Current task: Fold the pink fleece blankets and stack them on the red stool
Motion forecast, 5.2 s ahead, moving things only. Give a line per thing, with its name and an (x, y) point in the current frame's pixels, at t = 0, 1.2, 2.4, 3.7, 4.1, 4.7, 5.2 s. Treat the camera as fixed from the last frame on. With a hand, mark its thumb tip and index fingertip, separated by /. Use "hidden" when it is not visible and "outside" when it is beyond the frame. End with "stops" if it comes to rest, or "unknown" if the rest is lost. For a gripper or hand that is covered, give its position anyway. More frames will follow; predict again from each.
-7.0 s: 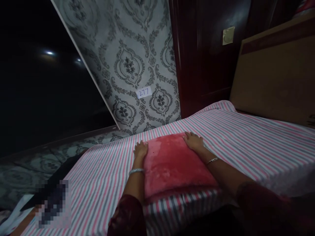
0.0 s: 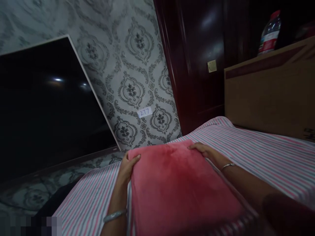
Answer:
left hand: (140, 155)/(135, 151) (174, 166)/(168, 157) (150, 171)/(143, 167) (145, 217)/(142, 202) (174, 162)/(172, 153) (164, 164)/(160, 159) (149, 165)/(146, 162)
right hand: (187, 146)/(188, 148) (177, 157)/(175, 150) (177, 163)/(176, 157) (224, 203)/(213, 187) (181, 154)/(175, 149) (179, 161)/(176, 157) (179, 161)/(176, 156)

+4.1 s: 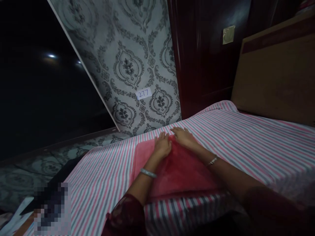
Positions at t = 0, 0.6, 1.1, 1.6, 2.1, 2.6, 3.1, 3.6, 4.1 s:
left hand: (170, 143)/(168, 135) (160, 145)/(156, 141) (145, 145)/(143, 143) (188, 168)/(180, 152) (149, 171)/(142, 161) (157, 152)/(152, 145) unknown
right hand: (177, 136)/(171, 131) (174, 142)/(172, 139) (174, 142)/(172, 138) (174, 142)/(172, 138) (174, 141)/(172, 137) (174, 141)/(172, 138) (188, 140)/(188, 135) (177, 163)/(176, 152) (197, 163)/(195, 153)

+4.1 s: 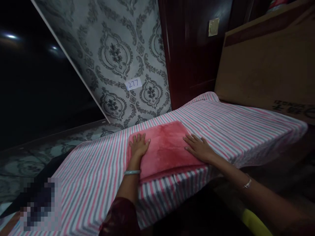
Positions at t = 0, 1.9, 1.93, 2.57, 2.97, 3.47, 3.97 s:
folded pink fleece blanket: (163, 149) (162, 151) (162, 150) (161, 150) (161, 147) (165, 142) (164, 159)
left hand: (149, 140)/(144, 134) (128, 162)/(121, 157) (128, 162)/(121, 157) (132, 179)/(127, 164) (130, 173)/(128, 163) (111, 119)/(112, 125) unknown
right hand: (185, 147)/(183, 139) (192, 143)/(192, 136) (192, 144)/(193, 136) (201, 163)/(192, 148) (196, 150)/(189, 143) (188, 98)/(185, 101) (173, 122)/(173, 120)

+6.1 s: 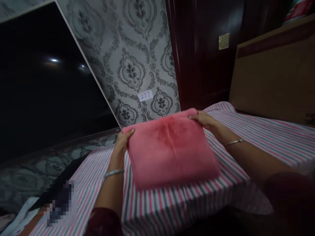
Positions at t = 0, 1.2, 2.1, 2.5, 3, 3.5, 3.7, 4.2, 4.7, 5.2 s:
folded pink fleece blanket: (170, 148) (167, 158) (167, 158) (167, 158) (167, 158) (167, 158) (167, 158) (168, 158) (167, 159) (167, 163)
right hand: (188, 119)/(186, 118) (170, 154)/(169, 144) (170, 155)/(169, 145) (171, 151)/(169, 143) (171, 140)/(172, 135) (172, 139)/(173, 135) (177, 139)/(178, 134) (189, 144)/(192, 145) (191, 145)/(190, 141) (195, 150)/(193, 146)

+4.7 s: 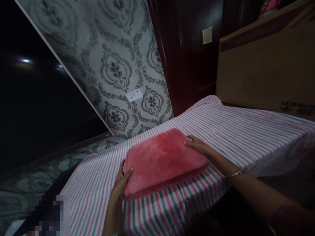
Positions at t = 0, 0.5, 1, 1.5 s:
left hand: (133, 167)/(125, 161) (133, 175)/(128, 171) (130, 176)/(124, 173) (130, 175)/(124, 171)
right hand: (184, 143)/(183, 139) (188, 148)/(186, 143) (188, 149)/(186, 142) (187, 152)/(183, 140)

